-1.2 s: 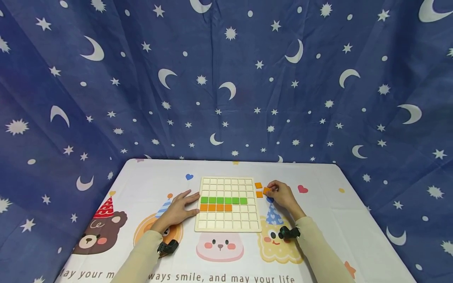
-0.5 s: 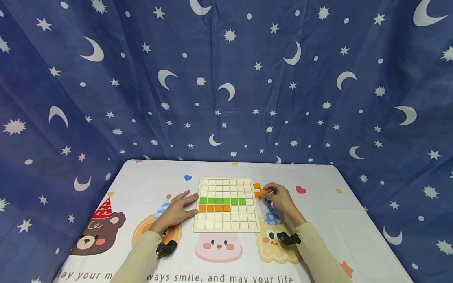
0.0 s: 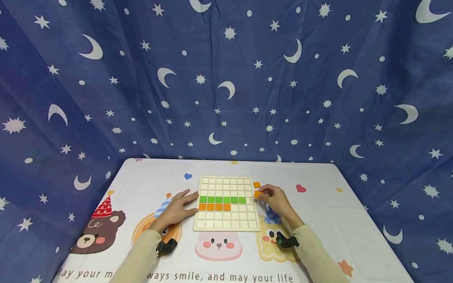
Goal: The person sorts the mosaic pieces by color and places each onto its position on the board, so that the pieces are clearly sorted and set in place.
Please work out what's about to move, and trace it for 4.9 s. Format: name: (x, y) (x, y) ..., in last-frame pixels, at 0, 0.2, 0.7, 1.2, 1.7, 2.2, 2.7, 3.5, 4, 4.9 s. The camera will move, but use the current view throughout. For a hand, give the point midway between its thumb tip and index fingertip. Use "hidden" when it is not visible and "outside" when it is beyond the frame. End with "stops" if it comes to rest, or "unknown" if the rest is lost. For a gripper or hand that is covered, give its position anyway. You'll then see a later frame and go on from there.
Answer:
orange square mosaic tile: (258, 194) (255, 194) (246, 199) (238, 203) (235, 205) stops
right hand: (258, 194) (255, 194) (246, 198) (238, 201) (235, 203) (234, 204) (234, 205) (241, 195) (252, 191) (262, 188)

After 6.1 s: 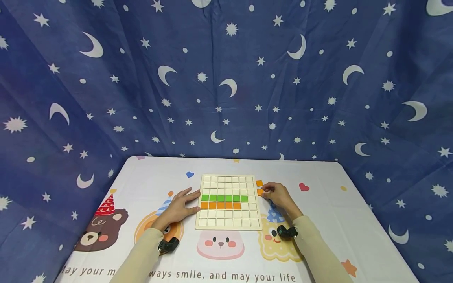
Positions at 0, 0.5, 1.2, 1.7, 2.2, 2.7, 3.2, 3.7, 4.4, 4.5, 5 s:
orange square mosaic tile: (260, 192) (261, 193) (259, 192) (253, 197) (247, 201) (245, 205) stops
right hand: (262, 192) (263, 191) (260, 192) (254, 197) (247, 201) (246, 203) (246, 204) (245, 204) (249, 198) (250, 196) (257, 188)

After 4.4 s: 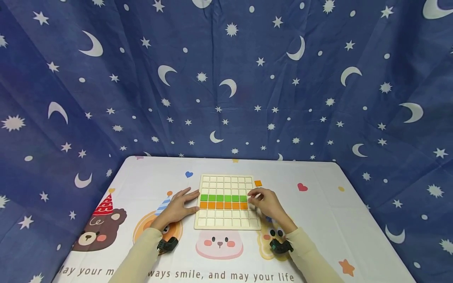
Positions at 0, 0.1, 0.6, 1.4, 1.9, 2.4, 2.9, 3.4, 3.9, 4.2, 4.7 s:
orange square mosaic tile: (258, 183) (258, 183) (258, 183) (258, 183) (258, 183) (259, 183) (258, 184) (259, 186) (260, 186) (260, 187) (257, 194)
right hand: (248, 198) (249, 196) (256, 188) (261, 184) (261, 182) (260, 181) (259, 183) (262, 186) (262, 185) (262, 187) (259, 194)

